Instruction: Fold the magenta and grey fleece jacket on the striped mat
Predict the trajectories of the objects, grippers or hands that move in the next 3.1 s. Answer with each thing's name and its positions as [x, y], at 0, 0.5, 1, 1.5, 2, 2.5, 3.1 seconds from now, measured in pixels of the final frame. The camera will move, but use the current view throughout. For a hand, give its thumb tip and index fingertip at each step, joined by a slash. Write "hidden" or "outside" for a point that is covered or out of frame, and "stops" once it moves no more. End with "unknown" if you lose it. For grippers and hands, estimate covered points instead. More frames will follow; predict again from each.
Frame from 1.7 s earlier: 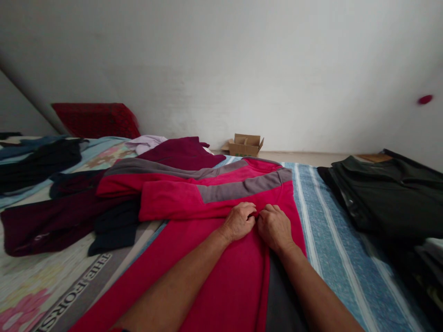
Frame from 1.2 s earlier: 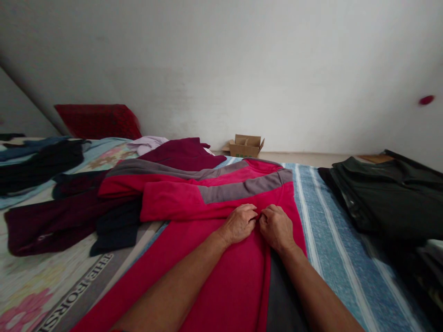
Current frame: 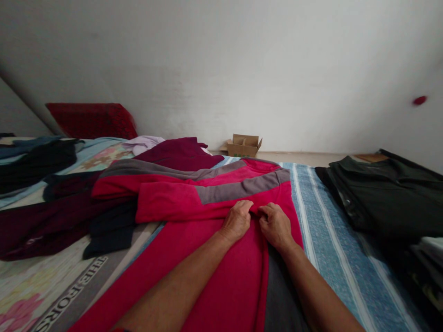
left hand: [245, 214]/[255, 208] [247, 216]/[255, 215] [250, 219]/[258, 217] [254, 223]/[258, 218] [255, 222]/[258, 215] [254, 224]/[258, 212] [209, 207]/[213, 197]
right hand: [263, 216]/[256, 214] [259, 217]/[257, 223] [260, 219]/[257, 224] [267, 213]/[261, 204] [267, 216]/[262, 204] [263, 216]/[254, 215] [264, 223]/[255, 217]

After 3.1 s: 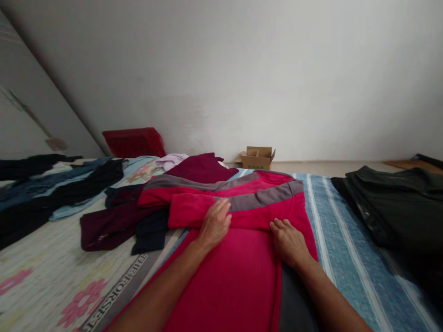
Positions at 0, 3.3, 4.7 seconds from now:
magenta and grey fleece jacket: [232, 244] [242, 247] [238, 222]
left hand: [227, 215]/[230, 206] outside [285, 204]/[281, 197]

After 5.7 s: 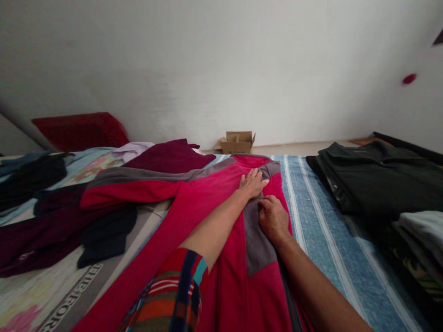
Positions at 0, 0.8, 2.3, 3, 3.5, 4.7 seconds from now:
magenta and grey fleece jacket: [215, 214] [216, 217] [217, 220] [217, 228] [213, 239] [210, 244]
left hand: [268, 181]/[262, 175] [267, 204]/[261, 190] [270, 201]/[263, 188] [273, 220]/[267, 209] [277, 244]/[270, 222] [289, 283]/[280, 247]
right hand: [264, 207]/[256, 204] [270, 207]/[264, 201] outside/[217, 317] outside/[218, 316] outside outside

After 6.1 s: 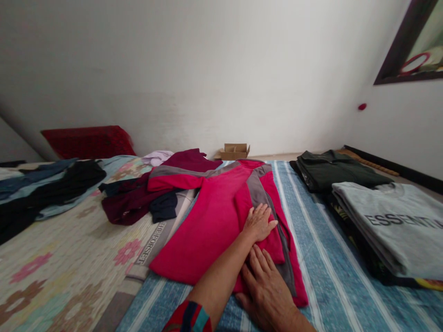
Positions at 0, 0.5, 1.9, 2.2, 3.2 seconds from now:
left hand: [277, 221]/[271, 209] [276, 220]/[271, 208] [232, 210]/[231, 204] [193, 218]/[191, 216] [181, 226]/[176, 224]
right hand: [237, 296]/[238, 257] [234, 295]/[238, 254] [239, 295]/[239, 264] [240, 297]/[240, 266] [281, 248]/[282, 235]

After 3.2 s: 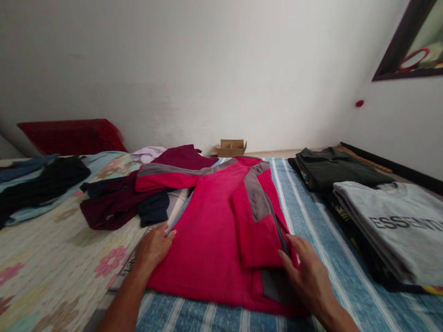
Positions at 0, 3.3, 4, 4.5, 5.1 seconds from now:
magenta and grey fleece jacket: [226, 214] [236, 214] [241, 214] stops
left hand: [172, 230]/[168, 227] [315, 301]/[313, 300] [287, 306]/[293, 290] [212, 284]/[227, 271] [195, 284]/[215, 271]
right hand: [282, 255]/[282, 240] [280, 175]/[281, 175] [311, 315]/[294, 284] [313, 305]/[289, 282] [316, 303]/[293, 285]

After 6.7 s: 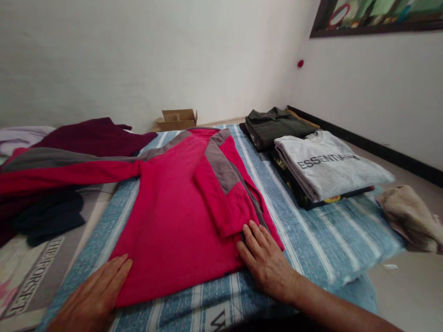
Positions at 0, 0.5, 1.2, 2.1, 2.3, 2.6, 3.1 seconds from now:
right hand: [248, 260]/[238, 245] [242, 260]/[232, 243] [183, 301]/[184, 286] [175, 306]/[174, 286] [172, 313]/[172, 295] [173, 323]/[176, 304] [174, 316]/[167, 303]

